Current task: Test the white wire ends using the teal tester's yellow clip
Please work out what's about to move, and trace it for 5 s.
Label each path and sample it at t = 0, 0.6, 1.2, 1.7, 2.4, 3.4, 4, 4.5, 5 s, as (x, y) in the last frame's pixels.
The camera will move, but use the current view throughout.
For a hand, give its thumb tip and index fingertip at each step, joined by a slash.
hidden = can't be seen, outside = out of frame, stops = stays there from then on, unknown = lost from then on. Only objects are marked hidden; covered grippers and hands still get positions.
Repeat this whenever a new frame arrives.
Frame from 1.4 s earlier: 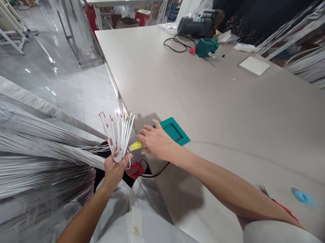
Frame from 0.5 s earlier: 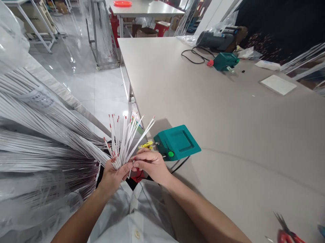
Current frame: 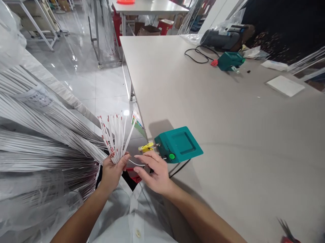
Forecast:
bundle of white wires with red tips: (116, 146) (124, 148) (125, 147) (127, 149) (123, 150) (123, 147) (118, 144) (124, 149) (121, 147)
left hand: (129, 156)/(128, 155) (136, 166)/(131, 163) (136, 160)/(134, 158) (136, 161)/(135, 157) (132, 161)/(133, 162) (132, 163)/(130, 161) (129, 160)/(126, 160) (133, 163)/(130, 170) (131, 161)/(130, 163)
right hand: (136, 167)/(134, 159) (139, 158)/(138, 163) (138, 157)/(134, 159) (138, 156)/(136, 158) (142, 160)/(138, 156) (135, 161)/(132, 162) (138, 158)/(135, 153) (137, 162)/(137, 163) (137, 160)/(135, 158)

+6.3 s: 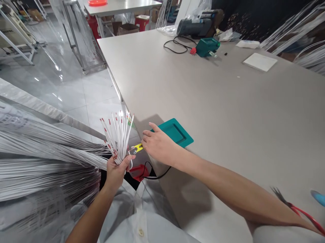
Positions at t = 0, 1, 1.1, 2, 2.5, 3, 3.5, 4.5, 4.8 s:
bundle of white wires with red tips: (119, 145) (123, 144) (123, 145) (121, 146) (115, 150) (117, 150) (122, 151) (114, 148) (109, 147)
left hand: (131, 155)/(129, 150) (134, 156)/(134, 156) (134, 156)/(134, 155) (133, 157)/(132, 158) (130, 161)/(127, 163) (130, 162)/(127, 165) (135, 167)/(131, 166) (125, 159)/(123, 160) (121, 156)/(120, 158)
right hand: (146, 143)/(146, 150) (146, 143)/(146, 147) (146, 143)/(146, 147) (143, 153)/(139, 139) (132, 160)/(129, 162) (133, 162)/(128, 160) (126, 165)/(124, 166) (131, 159)/(134, 163) (130, 171)/(130, 169)

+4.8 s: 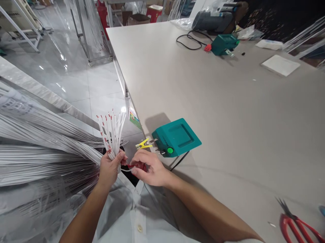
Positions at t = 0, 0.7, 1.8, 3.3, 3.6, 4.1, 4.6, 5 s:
bundle of white wires with red tips: (112, 142) (128, 146) (123, 146) (117, 147) (116, 146) (119, 147) (117, 147) (116, 148)
left hand: (124, 152)/(123, 153) (137, 162)/(136, 157) (133, 159)/(130, 159) (128, 161)/(126, 160) stops
right hand: (133, 167)/(133, 166) (130, 161)/(131, 163) (136, 157)/(132, 158) (132, 158)/(129, 160) (133, 155)/(129, 156) (133, 155)/(129, 157) (133, 156)/(129, 161) (135, 161)/(135, 160)

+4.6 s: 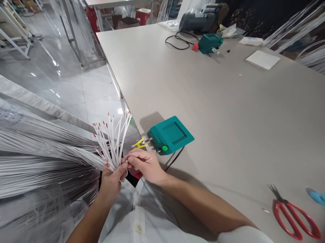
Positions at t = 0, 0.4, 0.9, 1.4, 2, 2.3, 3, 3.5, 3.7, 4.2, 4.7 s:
bundle of white wires with red tips: (113, 150) (112, 151) (113, 151) (114, 151) (110, 150) (119, 151) (117, 143) (121, 142) (123, 142) (119, 143) (114, 148)
left hand: (127, 163)/(125, 162) (126, 161)/(125, 161) (127, 161)/(126, 161) (127, 162)/(126, 163) (126, 161)/(125, 160) (132, 167)/(128, 170) (129, 153)/(127, 145) (135, 154)/(131, 151) (136, 153)/(132, 155) (134, 154)/(130, 152) (131, 158)/(128, 158)
right hand: (129, 157)/(126, 162) (132, 162)/(132, 161) (130, 157)/(126, 158) (131, 161)/(126, 162) (136, 161)/(134, 164) (134, 161)/(130, 165) (147, 142)/(142, 139) (147, 139)/(146, 145) (147, 139)/(146, 144) (144, 148)/(141, 135) (133, 157)/(131, 157)

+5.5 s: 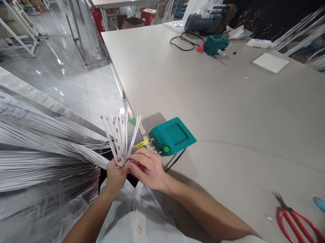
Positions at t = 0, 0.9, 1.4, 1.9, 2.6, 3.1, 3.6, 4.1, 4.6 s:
bundle of white wires with red tips: (120, 147) (109, 144) (121, 147) (120, 150) (125, 151) (114, 149) (114, 148) (119, 150) (114, 151)
left hand: (135, 161)/(131, 158) (124, 151)/(123, 154) (133, 158)/(131, 158) (131, 161)/(131, 162) (131, 169)/(131, 168) (125, 164)/(123, 164) (126, 163)/(124, 164) (129, 163)/(129, 163) (128, 161)/(127, 161)
right hand: (131, 163)/(128, 161) (134, 156)/(135, 161) (135, 155)/(133, 158) (137, 157)/(133, 159) (133, 169)/(131, 171) (130, 163)/(126, 164) (131, 160)/(125, 162) (133, 162)/(130, 161) (136, 157)/(132, 152)

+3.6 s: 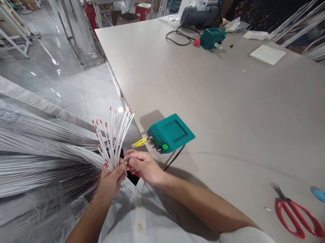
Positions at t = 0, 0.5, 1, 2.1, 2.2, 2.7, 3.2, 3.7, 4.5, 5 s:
bundle of white wires with red tips: (112, 148) (117, 150) (113, 151) (114, 151) (111, 150) (120, 152) (119, 152) (120, 150) (118, 140) (120, 140)
left hand: (125, 163)/(123, 164) (128, 162)/(128, 163) (127, 161)/(126, 161) (127, 162)/(126, 161) (125, 161)/(125, 159) (130, 166)/(130, 165) (127, 165)/(127, 163) (132, 164)/(129, 164) (131, 150)/(127, 141) (133, 150)/(129, 142)
right hand: (129, 160)/(124, 162) (132, 161)/(129, 161) (134, 156)/(130, 152) (132, 159)/(129, 161) (134, 158)/(131, 160) (133, 162)/(130, 165) (133, 163)/(133, 165) (134, 160)/(133, 164) (145, 140)/(145, 142) (146, 138)/(146, 143)

